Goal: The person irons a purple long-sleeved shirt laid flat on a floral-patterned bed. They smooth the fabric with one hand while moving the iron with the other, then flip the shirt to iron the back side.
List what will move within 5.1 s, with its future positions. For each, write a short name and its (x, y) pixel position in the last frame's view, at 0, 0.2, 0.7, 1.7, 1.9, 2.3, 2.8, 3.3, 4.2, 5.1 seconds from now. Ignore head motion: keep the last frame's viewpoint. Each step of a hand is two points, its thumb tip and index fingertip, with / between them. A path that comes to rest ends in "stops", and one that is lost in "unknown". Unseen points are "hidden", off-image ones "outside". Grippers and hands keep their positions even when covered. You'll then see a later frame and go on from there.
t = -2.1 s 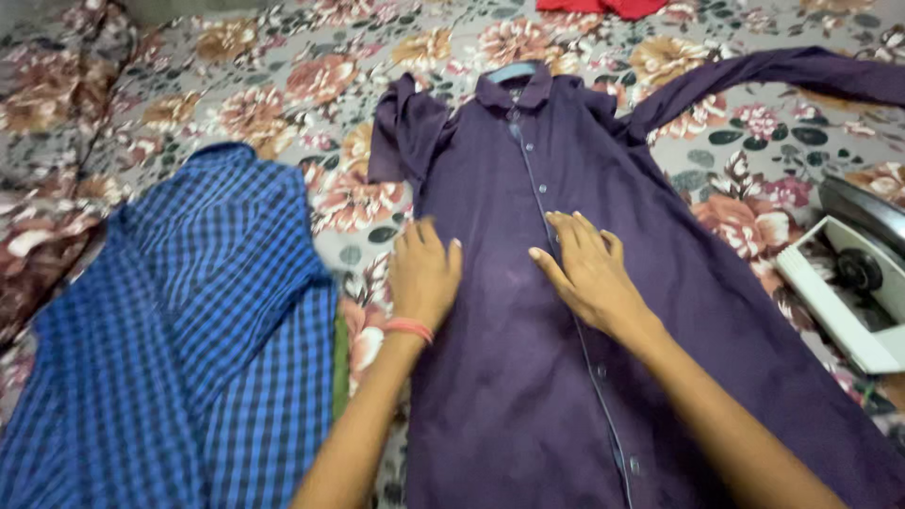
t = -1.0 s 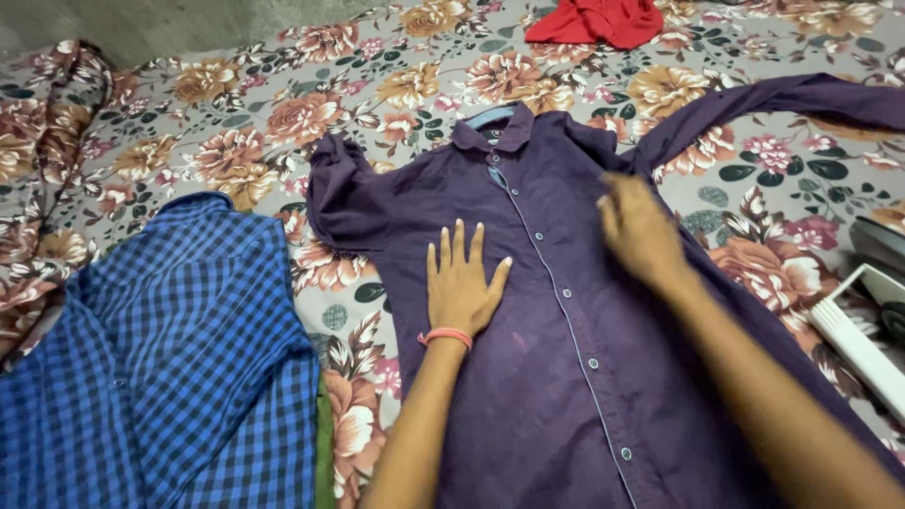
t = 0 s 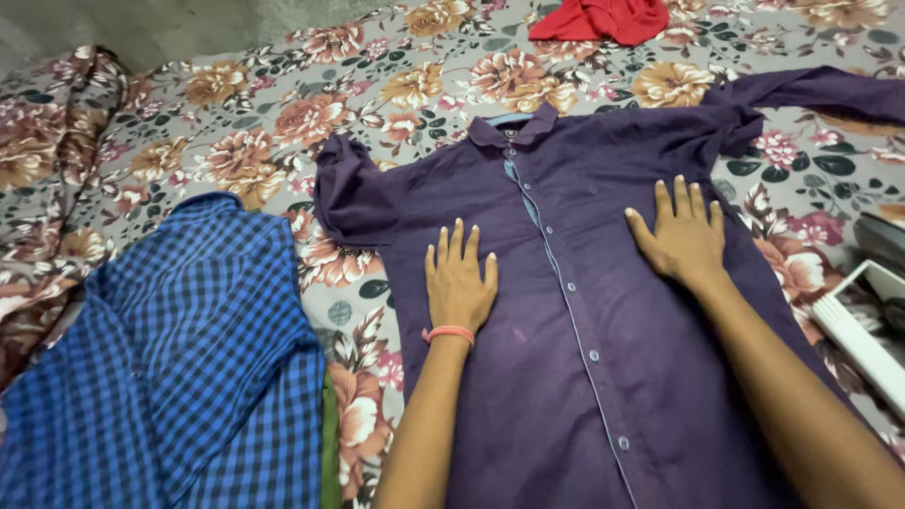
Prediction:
purple long-sleeved shirt: (583, 318) (583, 318) (583, 318) (610, 325) (613, 323) (609, 320) (612, 327) stops
white electric iron: (880, 308) (880, 308) (880, 308) (880, 308) (880, 308) (880, 308) (880, 308) (880, 308) outside (784, 422)
left hand: (493, 256)/(472, 223) (534, 298)/(495, 254) (577, 474)/(551, 412) outside outside outside outside outside/(784, 503) outside/(738, 502) (688, 475)/(664, 405)
right hand: (623, 208)/(661, 171) (593, 280)/(623, 231) (704, 426)/(734, 360) outside outside outside (828, 498)/(878, 458) (798, 463)/(832, 416) outside (818, 419)/(810, 342)

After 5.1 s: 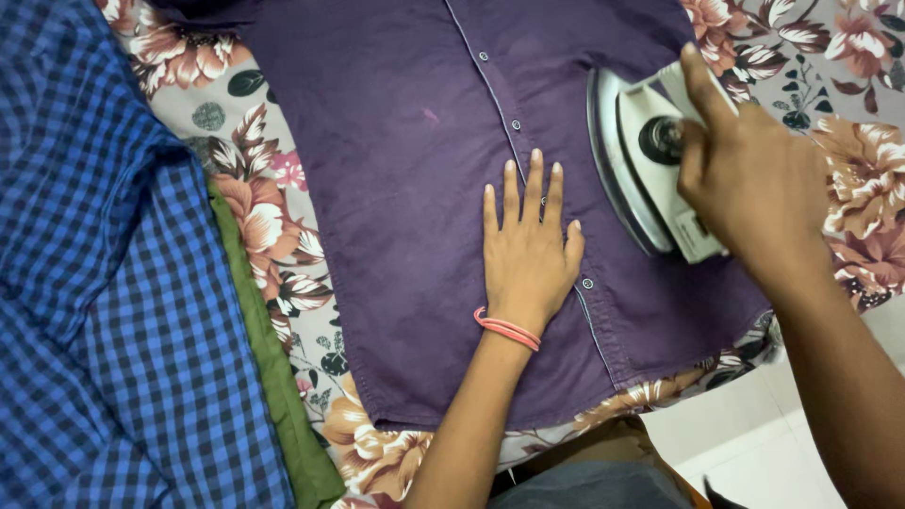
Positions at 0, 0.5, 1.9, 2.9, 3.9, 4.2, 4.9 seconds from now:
white electric iron: (659, 156) (698, 242) (725, 141) (736, 175) (644, 287) (619, 241) (654, 316)
left hand: (574, 226)/(554, 166) (576, 226)/(553, 167) (573, 229)/(551, 172) (575, 236)/(552, 180) (498, 277)/(480, 235) (509, 279)/(482, 231) (375, 323)/(325, 303)
right hand: (689, 135)/(692, 51) (727, 238)/(735, 152) (762, 110)/(784, 31) (775, 145)/(801, 68) (666, 271)/(666, 196) (643, 223)/(638, 152) (683, 309)/(692, 236)

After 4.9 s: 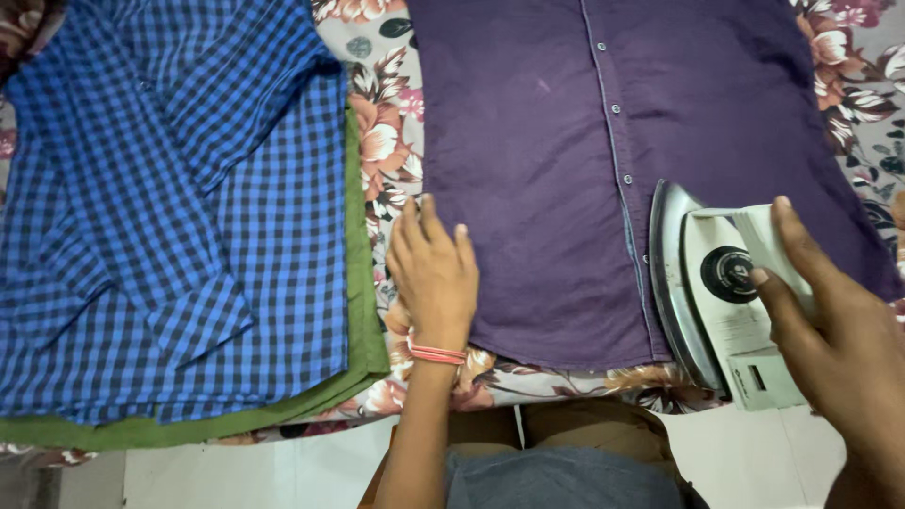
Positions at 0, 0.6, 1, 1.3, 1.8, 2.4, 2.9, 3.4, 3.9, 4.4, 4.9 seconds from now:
white electric iron: (724, 286) (571, 251) (527, 191) (514, 240) (462, 206) (438, 254) (446, 322) (516, 176) (511, 95) (514, 79) (534, 69)
left hand: (459, 227)/(423, 197) (427, 243)/(415, 236) (412, 250)/(405, 238) (429, 271)/(408, 247) (416, 275)/(408, 259) (399, 275)/(395, 259) (377, 281)/(378, 260) (475, 212)/(466, 157) (478, 206)/(462, 153) (478, 211)/(460, 156) (503, 119)/(490, 69)
right hand: (758, 281)/(789, 216) (587, 255)/(603, 176) (544, 183)/(550, 110) (531, 246)/(530, 168) (479, 199)/(465, 124) (460, 262)/(432, 184) (469, 331)/(447, 265) (521, 147)/(530, 80) (531, 88)/(534, 25) (528, 65)/outside (551, 60)/outside

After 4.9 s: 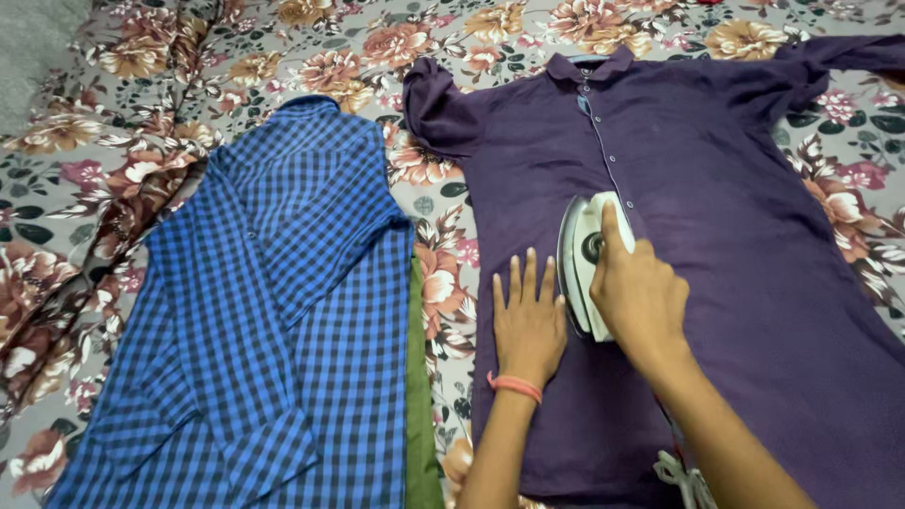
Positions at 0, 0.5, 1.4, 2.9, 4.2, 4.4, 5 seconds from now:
white electric iron: (590, 260) (568, 154) (570, 199) (494, 193) (521, 130) (534, 167) (562, 170)
left hand: (563, 296)/(550, 255) (558, 295)/(541, 254) (557, 300)/(538, 259) (526, 311)/(491, 268) (513, 315)/(488, 270) (517, 316)/(491, 271) (551, 250)/(522, 216)
right hand: (605, 254)/(611, 203) (579, 139)/(585, 95) (583, 189)/(585, 142) (504, 180)/(495, 134) (529, 114)/(530, 76) (541, 150)/(541, 112) (571, 159)/(576, 109)

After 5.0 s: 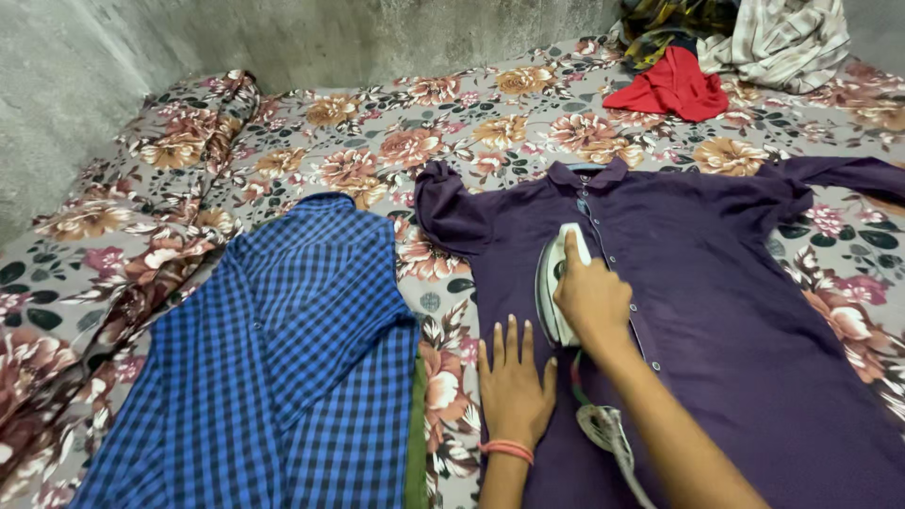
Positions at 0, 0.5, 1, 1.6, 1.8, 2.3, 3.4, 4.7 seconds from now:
white electric iron: (560, 283) (560, 254) (571, 337) (536, 220) (542, 242) (582, 421) (610, 492) outside
left hand: (551, 362)/(522, 325) (549, 364)/(520, 329) (537, 365)/(523, 330) (538, 360)/(520, 324) (536, 358)/(520, 324) (532, 356)/(515, 320) (531, 366)/(511, 329) (533, 408)/(512, 365)
right hand: (569, 273)/(571, 227) (568, 237)/(573, 201) (582, 326)/(584, 279) (544, 203)/(540, 171) (550, 227)/(545, 190) (595, 419)/(599, 356) (631, 497)/(631, 419) outside/(650, 465)

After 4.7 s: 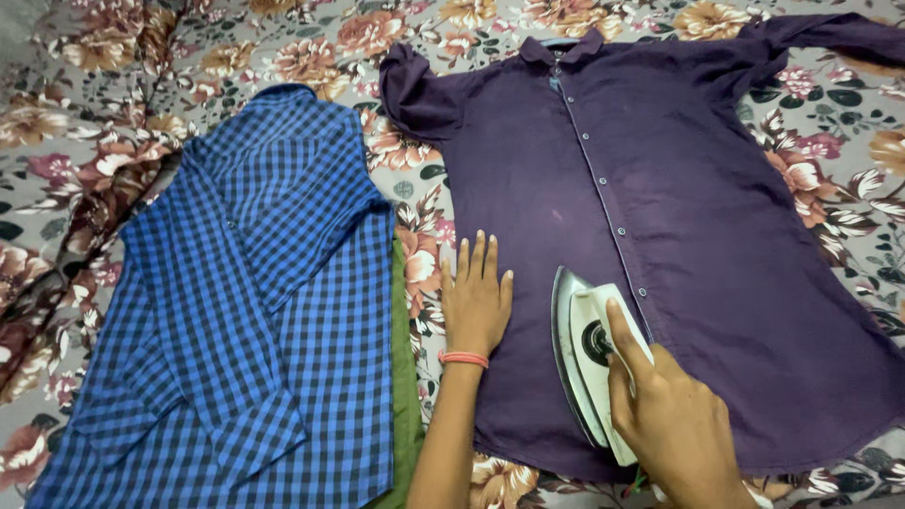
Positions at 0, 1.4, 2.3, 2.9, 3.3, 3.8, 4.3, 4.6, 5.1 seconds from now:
white electric iron: (594, 356) (504, 311) (558, 407) (778, 310) (683, 242) (705, 284) (693, 273) (649, 146) (628, 66)
left hand: (510, 274)/(490, 238) (465, 290)/(452, 291) (451, 288)/(445, 293) (655, 295)/(642, 250) (646, 305)/(628, 259) (647, 315)/(633, 271) (651, 313)/(640, 269) (645, 304)/(632, 262) (641, 321)/(624, 274)
right hand: (612, 367)/(611, 293) (524, 316)/(517, 262) (589, 408)/(575, 342) (797, 302)/(821, 237) (704, 235)/(712, 181) (730, 283)/(740, 226) (718, 267)/(730, 212) (664, 131)/(674, 83) (639, 49)/(653, 4)

